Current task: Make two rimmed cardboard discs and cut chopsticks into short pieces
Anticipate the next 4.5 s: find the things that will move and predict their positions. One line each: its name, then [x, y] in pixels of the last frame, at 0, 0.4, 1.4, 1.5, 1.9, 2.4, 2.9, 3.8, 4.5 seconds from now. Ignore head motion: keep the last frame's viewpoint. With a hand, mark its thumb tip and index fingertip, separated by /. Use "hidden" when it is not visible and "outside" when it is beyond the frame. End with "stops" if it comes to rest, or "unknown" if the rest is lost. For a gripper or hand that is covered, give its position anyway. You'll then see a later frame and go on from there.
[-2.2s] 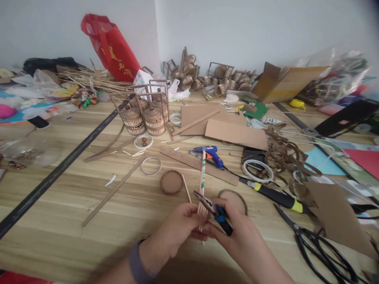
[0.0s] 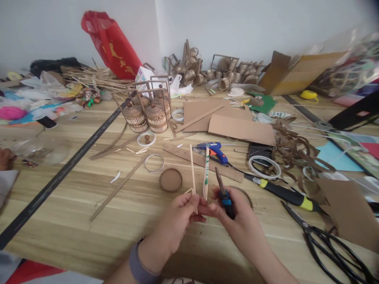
blue-handled pliers: [225, 198] [217, 203] [223, 203] [222, 203] [217, 221] [224, 214] [228, 221] [229, 224] [231, 226]
bare wooden chopstick: [194, 179] [193, 174] [190, 166] [188, 167] [203, 173] [197, 171] [215, 191] [218, 199] [220, 201]
short chopstick piece: [195, 207] [196, 196] [198, 192] [198, 192] [203, 202] [196, 199] [205, 217] [207, 224] [207, 224]
left hand: [204, 194]/[206, 206] [210, 192]/[212, 201] [208, 188]/[211, 189] [206, 187]/[211, 192] [209, 197]/[209, 208] [207, 195]/[206, 205] [219, 214]/[214, 222] [223, 221]/[223, 235] [222, 223]/[222, 238]
right hand: [208, 202]/[212, 195] [206, 205]/[210, 198] [204, 199]/[208, 201] [204, 200]/[207, 201] [205, 222]/[205, 222] [221, 233]/[214, 219] [236, 247]/[222, 232] [244, 255]/[223, 238] [247, 259]/[217, 232]

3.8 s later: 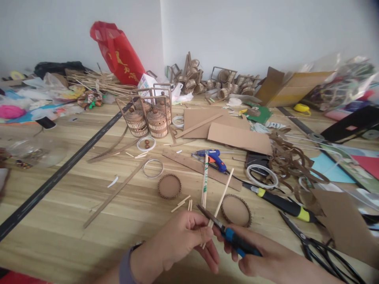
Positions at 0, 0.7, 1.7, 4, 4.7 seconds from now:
blue-handled pliers: [229, 234] [231, 236] [230, 236] hidden [218, 216]
bare wooden chopstick: [219, 207] [221, 208] [222, 209] [219, 200] [233, 211]
short chopstick piece: [207, 233] [207, 233] [208, 233] [196, 215] [199, 213]
left hand: [224, 231]/[223, 245] [222, 232]/[222, 248] [226, 231]/[225, 252] [200, 215]/[200, 227] [192, 219]/[201, 214]
right hand: [243, 267]/[222, 248] [247, 272]/[216, 242] [244, 269]/[226, 254] unknown

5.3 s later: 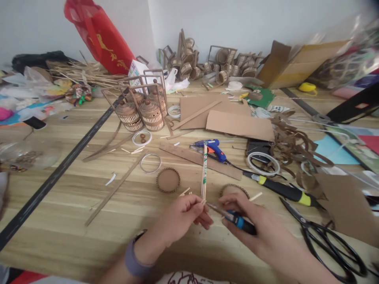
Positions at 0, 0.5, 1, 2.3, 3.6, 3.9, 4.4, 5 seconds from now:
blue-handled pliers: [233, 219] [221, 211] [221, 213] hidden [236, 244] stops
bare wooden chopstick: [242, 206] [228, 204] [203, 184] [221, 218] [226, 222] stops
short chopstick piece: [201, 205] [201, 203] [200, 201] [210, 233] [214, 236] stops
short chopstick piece: [204, 204] hidden hidden [213, 234] [217, 237] stops
left hand: [209, 202]/[205, 213] [223, 217]/[215, 232] [213, 195]/[212, 202] [227, 235]/[226, 244] [234, 240]/[229, 255] [235, 238]/[231, 252] [234, 239]/[227, 252] [229, 240]/[225, 254]
right hand: [225, 217]/[218, 206] [218, 218]/[210, 202] [210, 213]/[215, 193] unknown

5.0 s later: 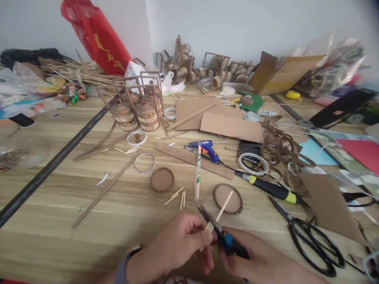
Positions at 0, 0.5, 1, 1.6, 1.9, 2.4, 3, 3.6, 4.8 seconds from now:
blue-handled pliers: [226, 237] [221, 235] [223, 236] [225, 235] [223, 212] [221, 200] [206, 216] [209, 212] [236, 235]
bare wooden chopstick: [218, 218] [216, 218] [215, 216] [207, 199] [206, 209] [210, 199] [204, 206] [196, 214] [198, 207]
short chopstick piece: [206, 231] [205, 230] [204, 228] [194, 212] [195, 212] [188, 201] hidden hidden [194, 214]
short chopstick piece: [208, 231] [207, 230] [206, 228] [196, 211] [193, 206] [190, 200] hidden hidden [191, 211]
left hand: [219, 236]/[216, 250] [220, 233]/[215, 248] [220, 224]/[213, 240] [201, 209]/[200, 225] [193, 213]/[198, 221] [189, 201]/[190, 211] [212, 218]/[207, 228] [207, 204]/[205, 213] [204, 210]/[204, 217]
right hand: [227, 265]/[217, 257] [216, 254]/[209, 253] [226, 262]/[216, 255] [219, 247]/[215, 247] [218, 214]/[212, 207] [214, 200]/[213, 206] [207, 223]/[196, 208] [200, 218]/[204, 194] [231, 244]/[223, 239]

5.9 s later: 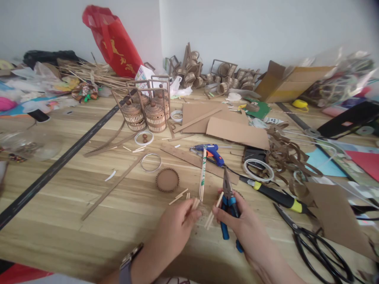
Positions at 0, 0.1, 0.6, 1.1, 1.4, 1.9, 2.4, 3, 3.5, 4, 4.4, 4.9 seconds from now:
blue-handled pliers: [230, 204] [231, 204] [228, 204] [220, 213] [222, 222] [223, 229] [232, 236] [229, 236] [229, 237] [227, 237] [226, 235] [225, 231]
bare wooden chopstick: [216, 210] [216, 210] [207, 206] [204, 205] [197, 194] [208, 203] [213, 222] [215, 227] [216, 229] [215, 230] [213, 226] [209, 211]
short chopstick piece: [209, 219] [210, 219] [204, 215] [202, 213] [196, 202] [206, 213] [207, 229] [210, 235] [210, 236] [209, 236] [207, 230] [204, 216]
short chopstick piece: [195, 204] [191, 200] [176, 182] stops
short chopstick piece: [197, 204] [169, 213] stops
left hand: [204, 211]/[202, 209] [199, 207]/[194, 192] [213, 212]/[214, 227] [214, 207]/[213, 221] [206, 199]/[205, 208] [217, 209]/[215, 218] [220, 232]/[220, 240] [226, 236]/[226, 252] [230, 237]/[234, 254] [221, 236]/[224, 251] [218, 230]/[219, 245] [210, 210]/[209, 225]
right hand: [210, 202]/[216, 193] [213, 201]/[217, 192] [208, 209]/[214, 194] [205, 223]/[209, 201] [207, 227]/[208, 223] [223, 249]/[210, 230] [241, 268]/[224, 253] [239, 268]/[215, 251] [240, 271]/[220, 254] [229, 259]/[217, 250] [231, 263]/[216, 252] [221, 247]/[213, 237]

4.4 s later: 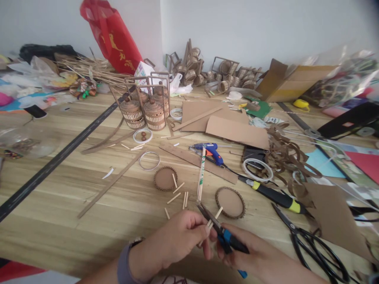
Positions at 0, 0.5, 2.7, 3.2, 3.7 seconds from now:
blue-handled pliers: [224, 235] [222, 231] outside [264, 182] [243, 170]
bare wooden chopstick: [211, 226] [207, 211] hidden hidden hidden
short chopstick piece: [205, 230] [202, 216] hidden hidden hidden
left hand: [216, 230]/[216, 245] [208, 210]/[207, 225] unknown
right hand: [228, 263]/[213, 252] [218, 246]/[211, 237] outside [265, 185]/[261, 180] [248, 174]/[247, 171]

